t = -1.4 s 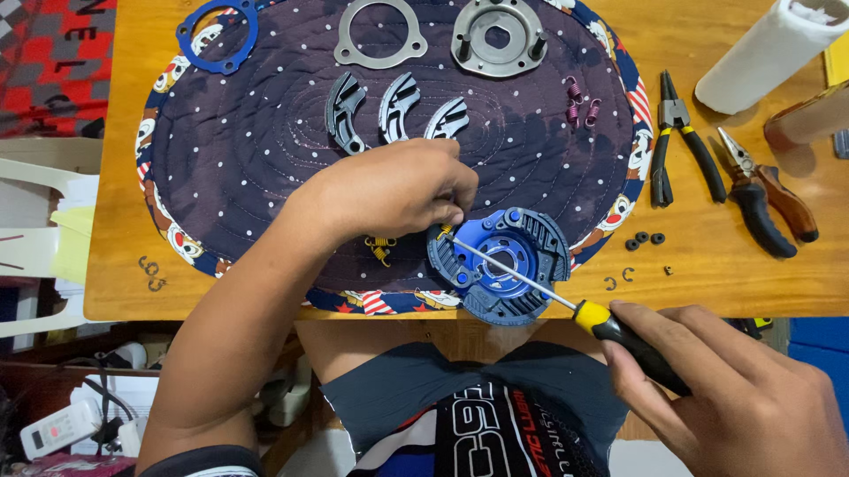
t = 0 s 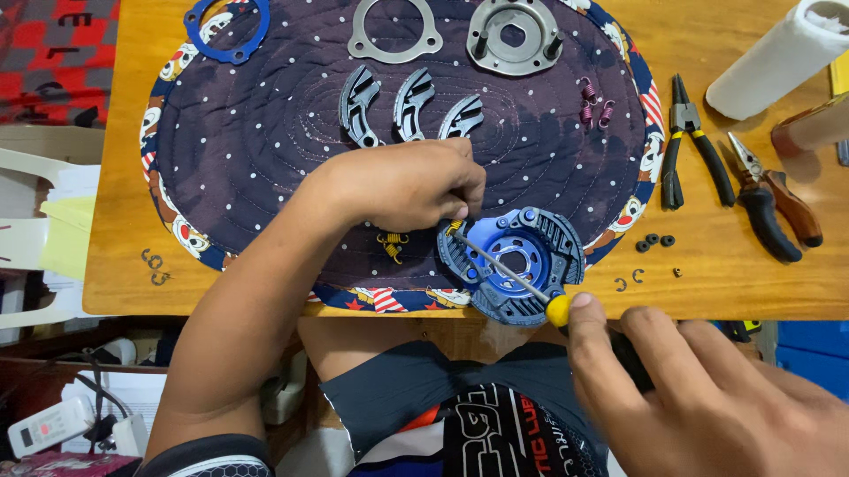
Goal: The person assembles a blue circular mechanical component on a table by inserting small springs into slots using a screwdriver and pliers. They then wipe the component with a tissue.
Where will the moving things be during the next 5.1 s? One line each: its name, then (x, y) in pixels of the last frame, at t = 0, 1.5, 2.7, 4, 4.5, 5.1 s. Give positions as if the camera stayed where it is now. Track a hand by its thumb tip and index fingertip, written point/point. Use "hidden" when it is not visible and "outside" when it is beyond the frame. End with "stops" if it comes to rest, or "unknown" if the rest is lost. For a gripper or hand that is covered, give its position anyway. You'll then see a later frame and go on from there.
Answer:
yellow and black screwdriver: (560, 310) (567, 319) (595, 324) (650, 250) (699, 281) (669, 298)
blue circular clutch assembly: (513, 265) (516, 271) (516, 278) (518, 291) (505, 303) (505, 302)
left hand: (465, 216)/(463, 213) (463, 215)/(468, 211) (456, 234)/(455, 225) (472, 298)/(434, 257) (482, 289)/(448, 258) (480, 289)/(445, 255)
right hand: (603, 375)/(591, 312) (609, 378)/(599, 309) (619, 363)/(624, 312) (669, 278)/(696, 242) (791, 316)/(775, 290) (787, 310)/(759, 301)

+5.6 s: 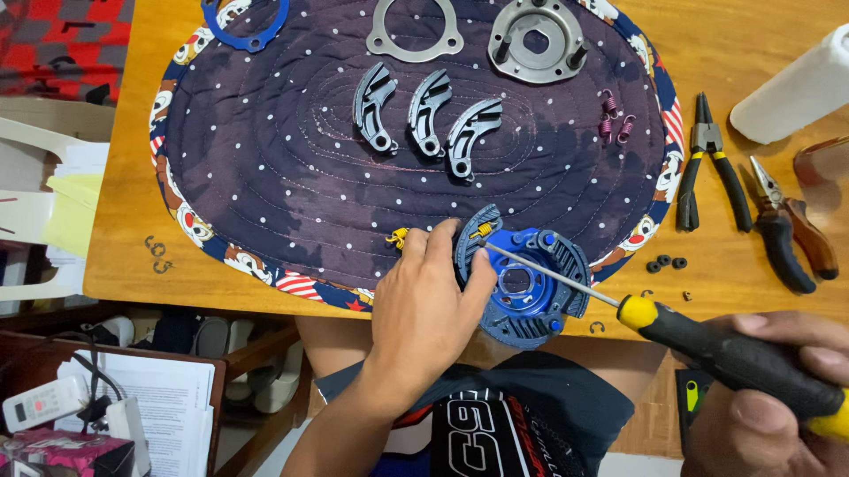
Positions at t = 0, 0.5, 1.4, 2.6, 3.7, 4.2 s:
yellow and black screwdriver: (639, 314) (640, 315) (595, 333) (598, 340) (693, 271) (615, 188)
blue circular clutch assembly: (520, 281) (522, 279) (522, 280) (525, 276) (517, 264) (515, 268)
blue-grey curved clutch shoe: (472, 238) (475, 236) (466, 234) (463, 227) stops
right hand: (756, 387)/(790, 368) (737, 374)/(726, 364) (638, 403)/(619, 323) (612, 383)/(600, 311) (683, 296)/(675, 234) (586, 204)/(600, 166)

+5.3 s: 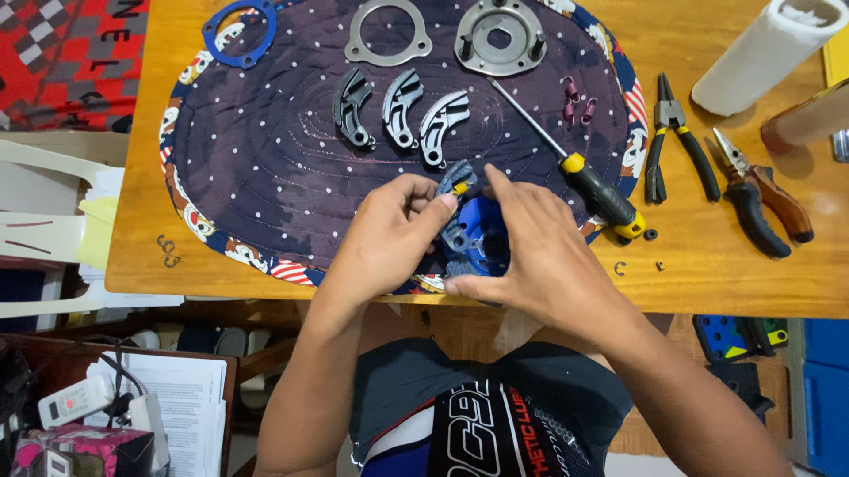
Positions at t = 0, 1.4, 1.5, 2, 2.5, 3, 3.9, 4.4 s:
blue circular clutch assembly: (486, 244) (531, 244) stops
blue-grey curved clutch shoe: (456, 189) (391, 239) (386, 229) (363, 210) (371, 223) (388, 235) (383, 235) (373, 213)
small yellow spring: (459, 189) hidden hidden hidden hidden (384, 220) hidden hidden
left hand: (451, 200)/(447, 203) (371, 277)/(359, 235) (374, 271)/(355, 230) (325, 243)/(343, 199) (328, 239)/(343, 197) (339, 243)/(358, 216) (342, 248)/(363, 221) (375, 257)/(354, 203)
right hand: (455, 292)/(492, 165) (429, 223)/(412, 219) (416, 213)/(404, 213) (369, 218)/(352, 193) (389, 219)/(377, 212) (398, 207)/(382, 221) (415, 214)/(395, 208) (409, 192)/(390, 191)

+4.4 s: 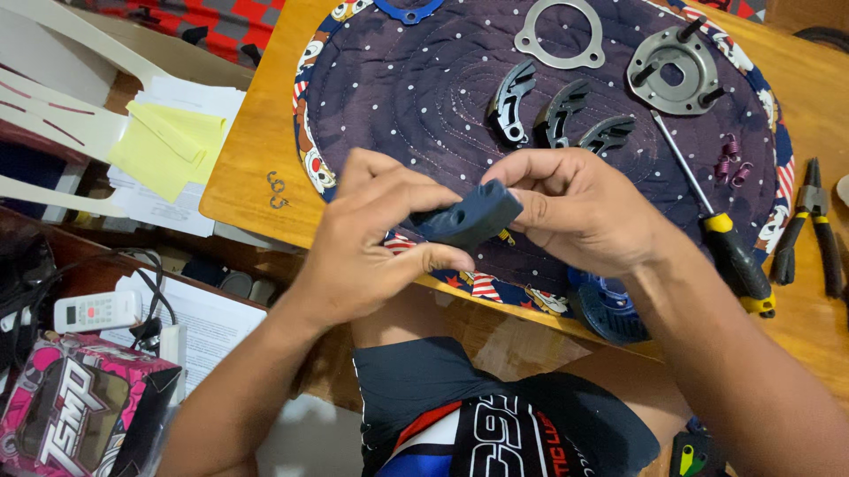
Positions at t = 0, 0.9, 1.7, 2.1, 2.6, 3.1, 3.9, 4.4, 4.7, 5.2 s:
blue circular clutch assembly: (614, 291) (614, 291) (614, 291) (614, 291) (614, 291) (614, 291) (614, 291) (614, 269) stops
blue-grey curved clutch shoe: (468, 217) (451, 157) (428, 193) (407, 202) (393, 190) (397, 185) (583, 198) (576, 203) (567, 211) (565, 216)
small yellow spring: hidden hidden (591, 162) (812, 257) (791, 285) (798, 287) stops
left hand: (463, 266)/(454, 205) (441, 203)/(429, 157) (412, 190)/(414, 183) (400, 190)/(388, 186) (395, 193)/(370, 175) (400, 205)/(373, 194) (590, 221)/(557, 212) (588, 221)/(549, 208) (586, 224)/(539, 216) (569, 242)/(546, 190)
right hand: (511, 200)/(487, 194) (474, 167)/(477, 184) (609, 165)/(599, 165) (838, 262)/(816, 263) (808, 285)/(809, 305) (825, 303)/(811, 261) (674, 309)/(687, 263) (622, 339)/(649, 235) (617, 339)/(650, 231) (622, 341)/(657, 230)

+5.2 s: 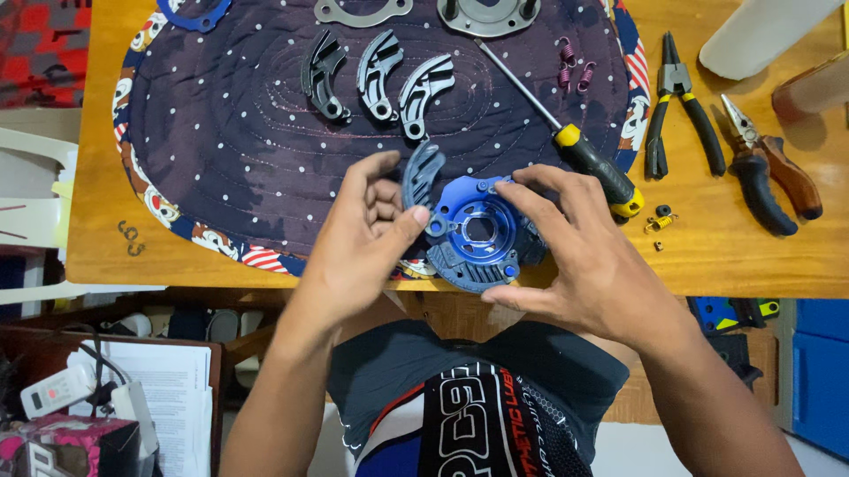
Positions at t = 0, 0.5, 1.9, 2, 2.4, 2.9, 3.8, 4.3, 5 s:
blue circular clutch assembly: (480, 231) (476, 229) (463, 208) (467, 196) (468, 194) (486, 194) (484, 192) (488, 176) (488, 176)
blue-grey curved clutch shoe: (422, 183) (432, 184) (438, 147) (441, 140) (453, 150) (455, 160) (449, 168) (448, 146) (448, 146)
small yellow spring: (661, 223) (661, 223) (661, 223) (661, 223) (661, 223) (661, 223) (625, 192) (633, 186) (515, 224)
left hand: (426, 211)/(402, 157) (468, 268)/(411, 159) (474, 305)/(427, 152) (473, 297)/(417, 149) (469, 289)/(441, 140) (452, 278)/(410, 160) (457, 289)/(405, 165) (454, 272)/(404, 156) (519, 239)/(520, 204)
right hand: (489, 300)/(497, 186) (487, 302)/(503, 176) (480, 300)/(471, 148) (529, 270)/(536, 147) (546, 274)/(574, 183) (516, 276)/(546, 185) (652, 196)/(656, 186) (652, 194)/(648, 194) (555, 216)/(539, 221)

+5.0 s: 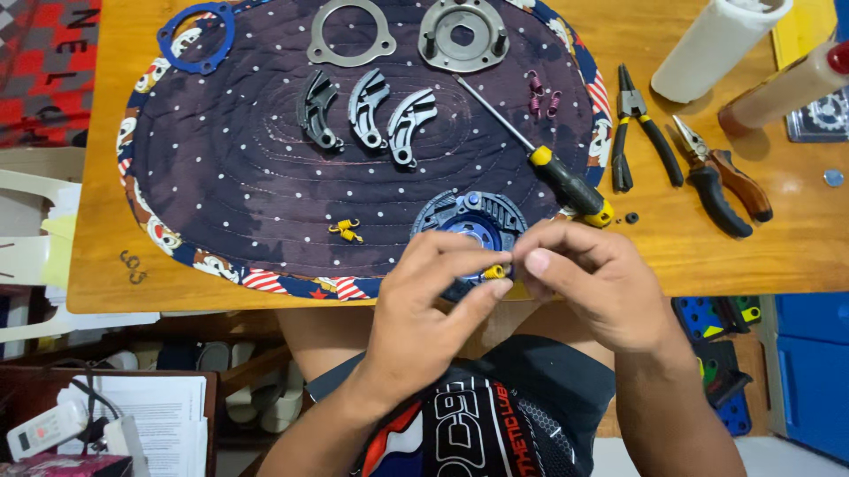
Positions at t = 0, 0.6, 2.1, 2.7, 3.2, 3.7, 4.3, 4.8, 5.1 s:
blue circular clutch assembly: (470, 236) (470, 236) (467, 255) (462, 257) (467, 256) (462, 254) (441, 264) (442, 296) (442, 296)
blue-grey curved clutch shoe: (432, 215) (432, 215) (432, 235) (431, 219) (435, 221) (427, 233) (413, 279) hidden hidden
small yellow spring: (495, 272) (475, 250) (450, 223) (447, 223) (445, 222) (439, 222) (409, 262) (424, 273) hidden
left hand: (499, 288)/(498, 256) (439, 251)/(461, 228) (425, 258)/(416, 231) (419, 267)/(436, 225) (419, 266)/(440, 224) (418, 274)/(412, 199) (479, 325)/(398, 257) (424, 345)/(395, 318) (367, 276)/(335, 259)
right hand: (531, 262)/(516, 266) (500, 262)/(489, 264) (469, 228)/(469, 209) (472, 228)/(466, 208) (489, 211)/(477, 202) (555, 227)/(557, 194) (517, 277)/(511, 209) (410, 258)/(407, 237) (381, 251)/(375, 234)

